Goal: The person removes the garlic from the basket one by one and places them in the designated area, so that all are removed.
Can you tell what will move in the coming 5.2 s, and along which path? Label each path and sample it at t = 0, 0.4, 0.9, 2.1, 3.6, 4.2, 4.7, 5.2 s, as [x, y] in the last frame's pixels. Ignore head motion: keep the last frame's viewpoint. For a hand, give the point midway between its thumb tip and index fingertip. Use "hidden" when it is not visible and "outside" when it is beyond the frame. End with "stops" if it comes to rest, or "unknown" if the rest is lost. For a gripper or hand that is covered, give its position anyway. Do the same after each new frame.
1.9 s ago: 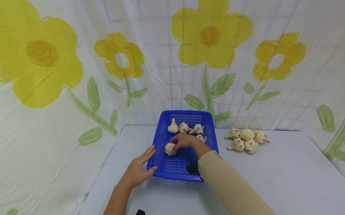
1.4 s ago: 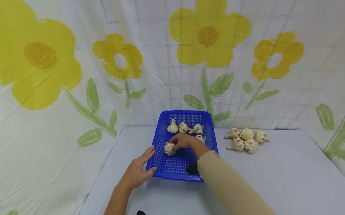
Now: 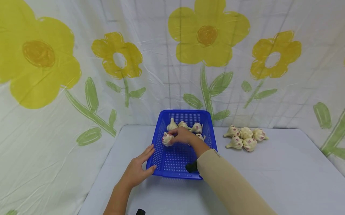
white garlic bulb with purple marks: [168, 139] [167, 135] [171, 125] [223, 109] [269, 144] [265, 144] stops
right hand: [166, 139] [165, 134] [169, 125] [223, 109] [269, 144] [266, 144] stops

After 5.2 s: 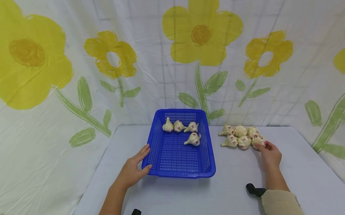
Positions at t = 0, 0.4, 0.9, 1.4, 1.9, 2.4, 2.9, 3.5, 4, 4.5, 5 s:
right hand: [259, 142] [260, 142] [262, 142] [260, 142] [260, 142] [263, 141] [260, 142] [259, 143] [261, 142] [257, 129] [216, 121]

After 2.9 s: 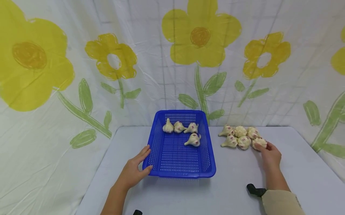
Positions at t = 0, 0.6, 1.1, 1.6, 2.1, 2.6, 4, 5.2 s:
white garlic bulb with long stem: [194, 140] [194, 140] [194, 140] [194, 140] [194, 140] [194, 140] [192, 141] [187, 136]
right hand: [260, 142] [259, 143] [261, 142] [256, 129] [216, 121] [192, 133] [190, 140] [186, 136]

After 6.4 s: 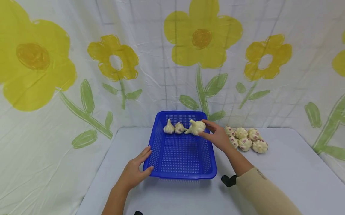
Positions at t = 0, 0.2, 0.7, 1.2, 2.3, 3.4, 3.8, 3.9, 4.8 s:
white garlic bulb with long stem: [198, 127] [205, 125] [228, 129] [235, 142] [234, 154] [235, 154] [235, 154] [235, 154] [231, 153]
right hand: [198, 127] [206, 125] [229, 129] [236, 142] [233, 152] [234, 151] [233, 151] [233, 151] [233, 145]

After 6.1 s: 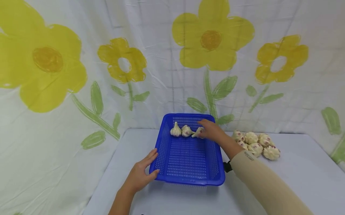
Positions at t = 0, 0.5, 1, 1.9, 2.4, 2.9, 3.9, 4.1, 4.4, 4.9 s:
white garlic bulb with long stem: [199, 133] [199, 133] [198, 134] [195, 135] [196, 131] [202, 126] [248, 140] [256, 144] [262, 150] [267, 157]
right hand: [196, 129] [196, 132] [198, 136] [194, 137] [195, 131] [201, 127] [247, 139] [256, 143] [263, 149] [266, 156]

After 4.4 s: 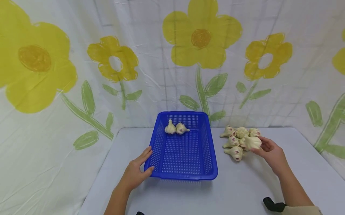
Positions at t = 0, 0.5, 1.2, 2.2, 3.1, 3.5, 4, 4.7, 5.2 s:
white garlic bulb with long stem: [252, 143] [257, 150] [257, 153] [254, 156] stops
right hand: [253, 143] [256, 149] [256, 152] [252, 153] [254, 142] [239, 121] [214, 107] [186, 105] [181, 116]

